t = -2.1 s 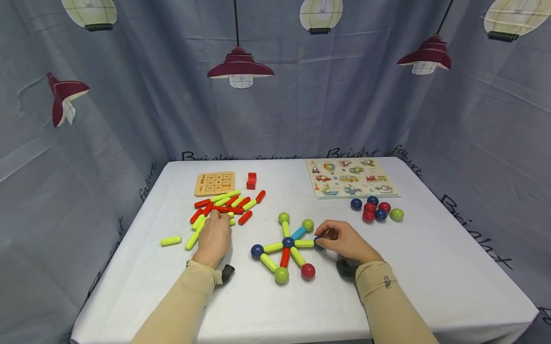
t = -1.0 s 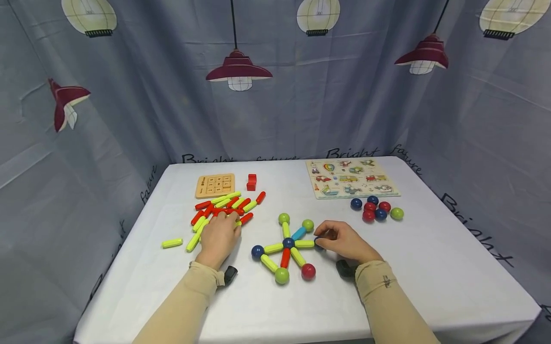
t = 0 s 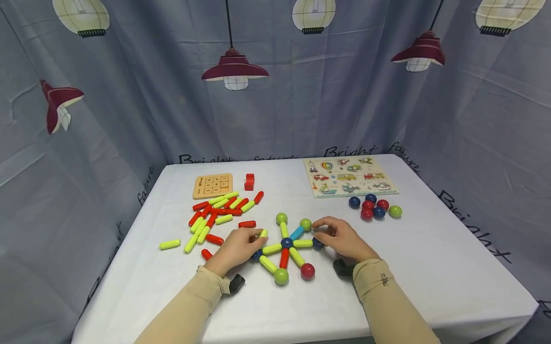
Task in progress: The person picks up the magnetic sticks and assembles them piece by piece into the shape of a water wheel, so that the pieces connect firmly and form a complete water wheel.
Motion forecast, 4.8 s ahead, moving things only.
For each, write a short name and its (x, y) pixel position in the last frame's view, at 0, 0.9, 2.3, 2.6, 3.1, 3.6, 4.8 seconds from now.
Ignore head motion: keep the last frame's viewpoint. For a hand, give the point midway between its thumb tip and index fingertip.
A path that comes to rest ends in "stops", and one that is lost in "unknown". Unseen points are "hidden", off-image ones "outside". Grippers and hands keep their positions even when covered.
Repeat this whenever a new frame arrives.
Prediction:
red magnetic stick: (247, 225) (247, 225) hidden (248, 223) (267, 214) (272, 227) (254, 242)
left hand: (270, 236) (271, 231) (271, 227) (253, 223) (271, 220) (277, 232) (258, 230)

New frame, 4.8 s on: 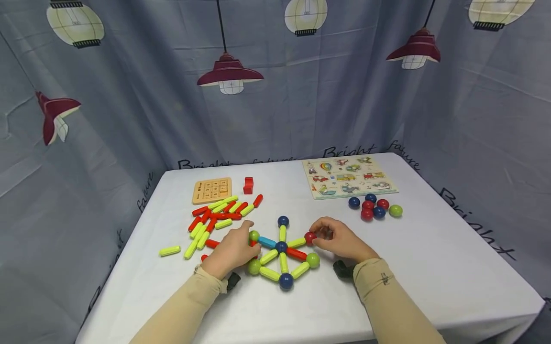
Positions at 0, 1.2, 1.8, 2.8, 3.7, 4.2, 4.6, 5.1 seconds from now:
magnetic stick-and-ball wheel: (282, 247) (282, 248) (282, 247) (282, 254) (281, 254) (281, 255) (284, 257) (282, 252)
red magnetic stick: (253, 246) (286, 294) stops
yellow-green magnetic stick: (223, 224) (271, 226) hidden (270, 275) stops
red magnetic stick: hidden hidden hidden hidden hidden (271, 233) (278, 236) (262, 242)
left hand: (257, 233) (278, 226) (289, 226) (251, 227) (249, 215) (275, 236) (280, 237) (264, 232)
right hand: (317, 239) (311, 238) (311, 238) (313, 238) (314, 238) (307, 234) (301, 235) (314, 240)

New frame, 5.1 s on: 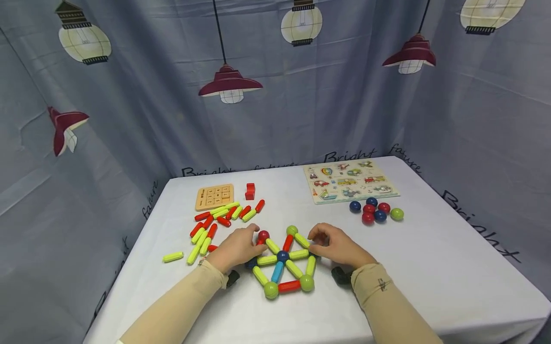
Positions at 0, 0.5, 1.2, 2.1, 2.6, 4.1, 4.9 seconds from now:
red magnetic stick: hidden hidden (274, 224) (278, 236) (281, 227) stops
red magnetic stick: hidden hidden hidden hidden hidden (220, 227) (281, 236)
left hand: (264, 236) (234, 226) (280, 228) (283, 240) (267, 233) (228, 230) (277, 237)

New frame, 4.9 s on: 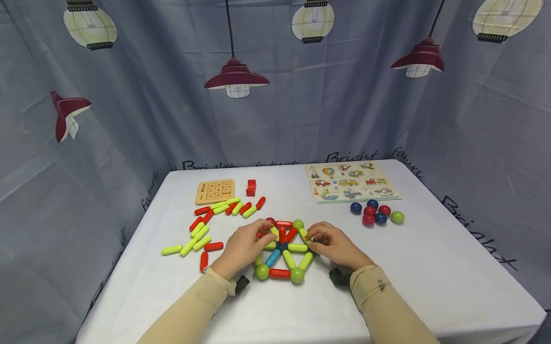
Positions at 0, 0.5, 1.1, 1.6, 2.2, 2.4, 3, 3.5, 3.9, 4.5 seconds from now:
red magnetic ball: (368, 220) (367, 220) (328, 232) (281, 223) (278, 227) stops
red magnetic stick: (214, 247) (214, 247) (214, 247) (214, 247) (220, 242) (223, 240) (237, 231) stops
yellow-green magnetic stick: (201, 244) (201, 244) (201, 244) (201, 244) (201, 244) (201, 244) (201, 244) (204, 240) (206, 237) (242, 222)
left hand: (278, 235) (260, 240) (260, 241) (260, 241) (230, 236) (229, 240) (253, 234) unknown
right hand: (315, 239) (373, 220) (332, 231) (288, 224) (313, 239) stops

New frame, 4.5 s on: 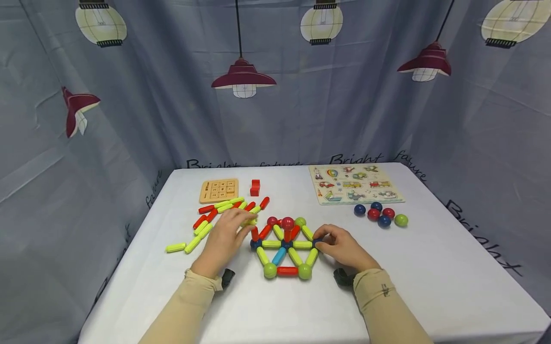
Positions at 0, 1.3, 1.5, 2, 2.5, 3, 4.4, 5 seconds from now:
magnetic stick-and-ball wheel: (287, 244) (287, 243) (289, 246) (290, 251) (287, 255) stops
yellow-green magnetic stick: (251, 222) (285, 221) stops
dark blue magnetic ball: (384, 221) (384, 221) (384, 221) (384, 221) (378, 225) (373, 230) (283, 209) (283, 208)
left hand: (258, 222) (274, 269) (269, 267) (265, 254) (265, 246) (264, 245) (265, 245) (239, 230)
right hand: (321, 243) (320, 242) (324, 242) (326, 244) (382, 216) (377, 230) (288, 211) (313, 236)

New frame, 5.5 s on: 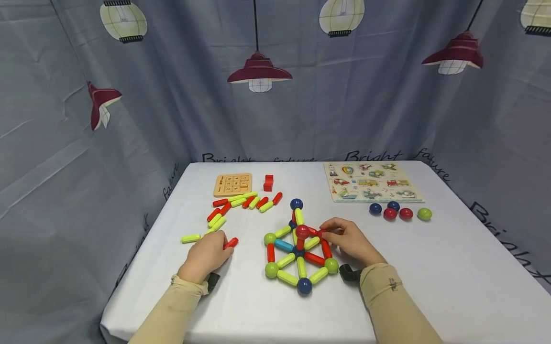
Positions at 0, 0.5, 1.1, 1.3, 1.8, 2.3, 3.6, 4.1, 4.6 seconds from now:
red magnetic stick: (231, 244) (275, 231) (292, 231) stops
yellow-green magnetic stick: (191, 239) (191, 239) (191, 239) (207, 237) (244, 232) (285, 227) (295, 225) stops
dark blue magnetic ball: (375, 208) (375, 208) (375, 208) (375, 208) (375, 208) (375, 208) (375, 208) (371, 213) (297, 203)
left hand: (236, 251) (277, 235) (247, 228) (202, 233) unknown
right hand: (327, 233) (326, 233) (327, 234) (326, 234) (326, 234) (326, 234) (341, 238) (374, 210) (300, 202)

